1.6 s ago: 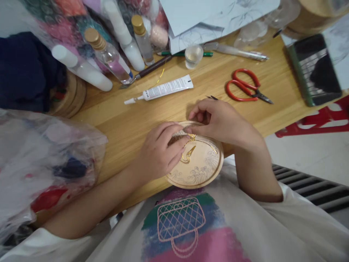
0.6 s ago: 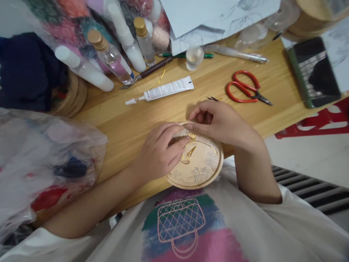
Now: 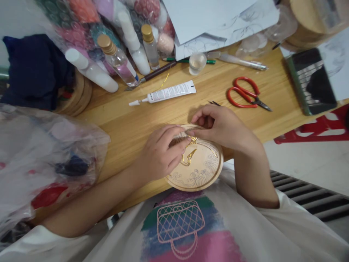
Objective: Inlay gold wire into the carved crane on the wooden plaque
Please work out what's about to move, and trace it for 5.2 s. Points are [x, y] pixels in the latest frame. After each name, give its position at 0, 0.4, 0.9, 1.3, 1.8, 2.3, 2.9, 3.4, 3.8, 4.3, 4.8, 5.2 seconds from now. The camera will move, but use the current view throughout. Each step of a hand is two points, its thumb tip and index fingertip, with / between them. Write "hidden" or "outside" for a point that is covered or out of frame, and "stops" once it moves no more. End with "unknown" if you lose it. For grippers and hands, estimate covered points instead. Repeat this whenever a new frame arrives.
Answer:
round wooden crane plaque: [193, 158] [193, 158] [193, 158] [193, 158] [193, 158] [193, 158] [193, 158] [193, 158] [193, 158] [191, 158] [186, 152] [186, 152]
left hand: [181, 148]/[191, 141] [182, 148]/[190, 141] [182, 148]/[190, 142] [181, 149]/[190, 142] [182, 148]/[190, 141] [181, 148]/[189, 141] [181, 148]/[190, 141] [181, 148]/[189, 141] [181, 148]/[190, 141] [175, 140]/[179, 137] [172, 135]/[177, 131] [167, 130]/[172, 125]
right hand: [189, 132]/[194, 127] [189, 133]/[193, 126] [188, 132]/[194, 126] [188, 132]/[194, 127] [189, 131]/[193, 126] [188, 133]/[192, 126] [189, 133]/[193, 126] [189, 133]/[192, 127] [190, 128]/[193, 127] [202, 109]/[205, 120] [205, 111]/[208, 119] [205, 116]/[207, 120]

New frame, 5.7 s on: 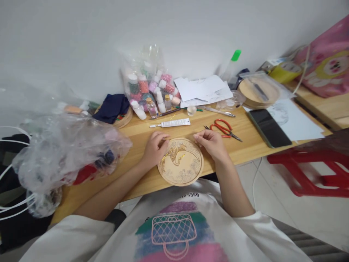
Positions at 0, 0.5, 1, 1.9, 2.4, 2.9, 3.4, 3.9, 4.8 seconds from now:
round wooden crane plaque: [181, 162] [181, 162] [181, 162] [168, 150] [170, 153] stops
left hand: [167, 140]/[171, 138] [167, 139]/[171, 137] [165, 137]/[170, 136] [158, 131]/[161, 131] [158, 131]/[162, 131] [158, 136]/[168, 133] [159, 134]/[165, 132] [158, 133]/[163, 133] [152, 130]/[158, 127]
right hand: [192, 135]/[197, 139] [197, 126]/[202, 141] [191, 130]/[194, 135] [177, 141]/[170, 129] [178, 115]/[173, 115] [182, 119]/[178, 120] [184, 118]/[181, 121] [179, 119]/[177, 119] [169, 120]/[172, 113]

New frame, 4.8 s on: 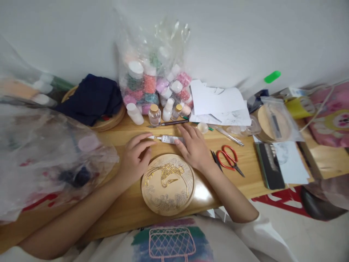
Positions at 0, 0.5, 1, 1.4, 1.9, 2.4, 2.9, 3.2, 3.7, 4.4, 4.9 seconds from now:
round wooden crane plaque: [167, 184] [167, 184] [167, 184] [167, 184] [168, 182] [167, 185] [165, 186] [161, 187] [165, 190] stops
left hand: [149, 147]/[157, 144] [148, 148]/[156, 145] [147, 148]/[156, 146] [150, 152]/[158, 154] [157, 158]/[162, 159] [157, 159]/[169, 157] [155, 154]/[161, 156] [155, 154]/[161, 156] [176, 178]/[173, 179] [182, 169]/[179, 173] [176, 169]/[178, 171]
right hand: [174, 140]/[177, 126] [182, 128]/[182, 118] [226, 128]/[226, 112] [225, 151]/[225, 146] [194, 163]/[189, 164] [188, 163]/[184, 165] [185, 165]/[182, 166] [186, 172]/[183, 175] [181, 177]/[177, 179] [187, 171]/[182, 168] [183, 172]/[176, 172]

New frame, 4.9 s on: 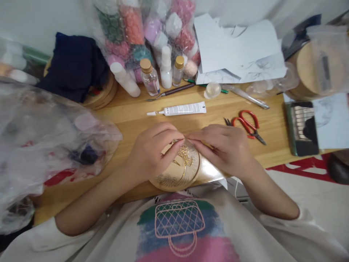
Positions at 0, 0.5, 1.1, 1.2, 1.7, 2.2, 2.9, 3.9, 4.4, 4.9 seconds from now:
round wooden crane plaque: [172, 163] [172, 163] [172, 163] [169, 165] [169, 152] [185, 133] stops
short piece of gold wire: [185, 138] [187, 140] [226, 149] [236, 152] hidden hidden [190, 170] [172, 162] [175, 165] [183, 160]
left hand: [182, 140]/[185, 142] [180, 142]/[186, 142] [145, 157]/[151, 148] [151, 149]/[158, 142] [175, 125]/[184, 128] [247, 179]/[260, 170] [181, 183]/[181, 181] [158, 155]/[147, 170] [158, 148]/[154, 154] [166, 141]/[158, 147]
right hand: [191, 142]/[183, 143] [193, 146]/[187, 143] [242, 158]/[238, 156] [245, 162]/[241, 160] [232, 163]/[228, 164] [261, 160]/[262, 149] [197, 158]/[200, 162] [187, 159]/[197, 172] [191, 168]/[199, 177] [200, 160]/[209, 171]

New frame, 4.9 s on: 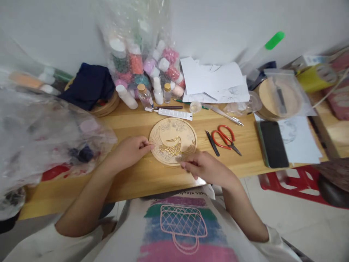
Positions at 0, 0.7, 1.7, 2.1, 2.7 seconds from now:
white glue tube: [172, 114] [167, 112] [194, 118] [194, 115] [196, 115]
left hand: [154, 145]/[147, 151] [153, 144]/[146, 152] [153, 145]/[143, 157] [151, 145]/[140, 159] [148, 141]/[141, 155]
right hand: [181, 163]/[188, 174] [171, 114]/[173, 113] [200, 123]/[205, 118] [200, 121]/[204, 118] [210, 141]/[212, 140]

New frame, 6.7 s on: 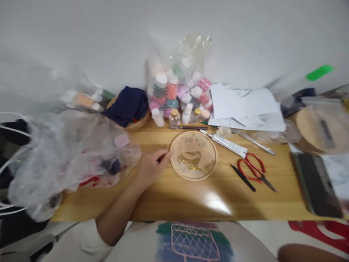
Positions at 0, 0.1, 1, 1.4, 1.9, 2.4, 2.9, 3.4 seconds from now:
black tweezers: [243, 178] [243, 177] [244, 176] [244, 176] [240, 185] [253, 199] [222, 193] [217, 197]
left hand: [171, 152]/[169, 161] [173, 153]/[169, 163] [184, 177]/[187, 179] [181, 180]/[189, 180] [182, 181]/[190, 180] [182, 180]/[190, 179] [182, 180]/[190, 179] [185, 182]/[193, 179]

